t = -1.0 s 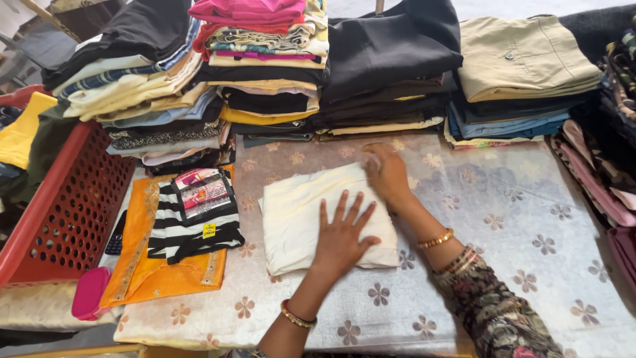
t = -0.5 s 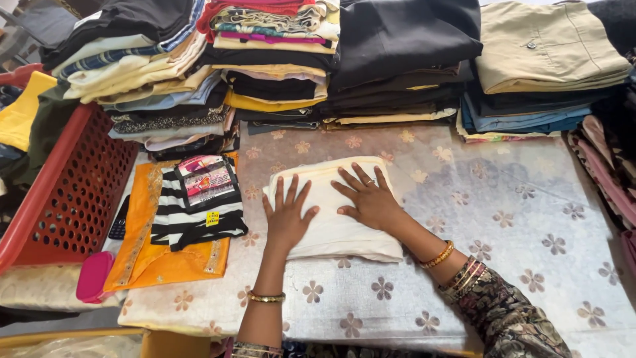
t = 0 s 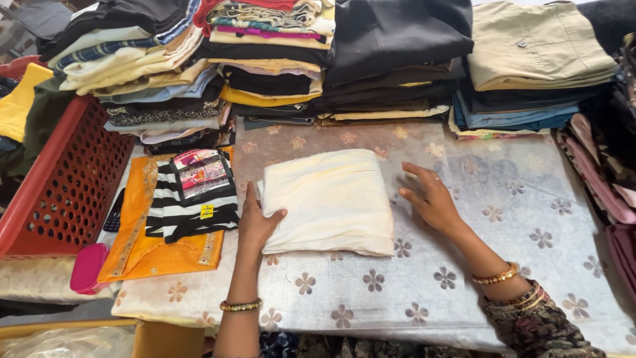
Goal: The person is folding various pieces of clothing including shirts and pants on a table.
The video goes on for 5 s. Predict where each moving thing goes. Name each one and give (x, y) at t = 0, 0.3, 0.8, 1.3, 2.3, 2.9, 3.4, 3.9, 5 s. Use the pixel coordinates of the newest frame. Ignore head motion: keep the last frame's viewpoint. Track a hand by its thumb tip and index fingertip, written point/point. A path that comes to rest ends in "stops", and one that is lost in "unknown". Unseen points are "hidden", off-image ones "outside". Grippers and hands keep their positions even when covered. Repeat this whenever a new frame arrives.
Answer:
white folded pants with elastic waistband: (326, 204) (328, 202) (364, 108) (373, 209) (368, 203) (370, 206) (366, 203) stops
left hand: (284, 210)/(247, 183) (285, 202)/(281, 198) (351, 126)/(357, 97) (354, 206)/(352, 198) (300, 156)/(304, 151) (308, 173)/(308, 163) (294, 160)/(303, 150) (351, 234)/(355, 208) (354, 174)/(355, 153)
right hand: (400, 192)/(404, 164) (412, 189)/(416, 164) (452, 170)/(457, 152) (425, 153)/(423, 146) (409, 145)/(405, 137) (394, 160)/(380, 153) (397, 146)/(388, 132) (406, 209)/(393, 193) (357, 192)/(352, 161)

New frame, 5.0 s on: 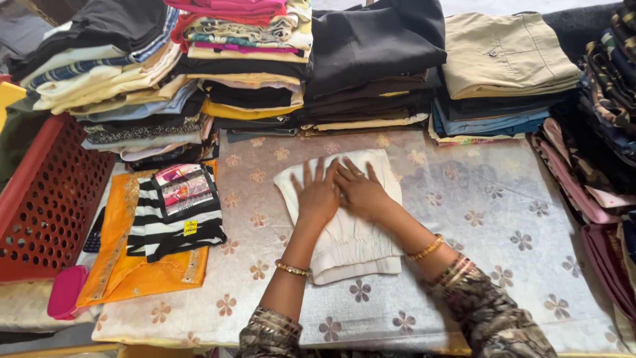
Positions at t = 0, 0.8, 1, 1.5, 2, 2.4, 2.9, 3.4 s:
white folded pants with elastic waistband: (346, 215) (346, 215) (346, 215) (346, 215) (346, 215) (344, 214) (332, 224) (145, 201)
left hand: (335, 183)/(335, 161) (327, 269)/(330, 248) (330, 259)/(342, 241) (333, 225)/(330, 203) (306, 254)/(281, 226) (319, 232)/(315, 221) (301, 235)/(300, 210) (110, 229)/(106, 200)
right hand: (339, 201)/(333, 170) (410, 239)/(401, 205) (379, 255)/(368, 229) (357, 244)/(348, 207) (402, 251)/(398, 230) (389, 225)/(397, 198) (375, 237)/(379, 187) (197, 224)/(214, 164)

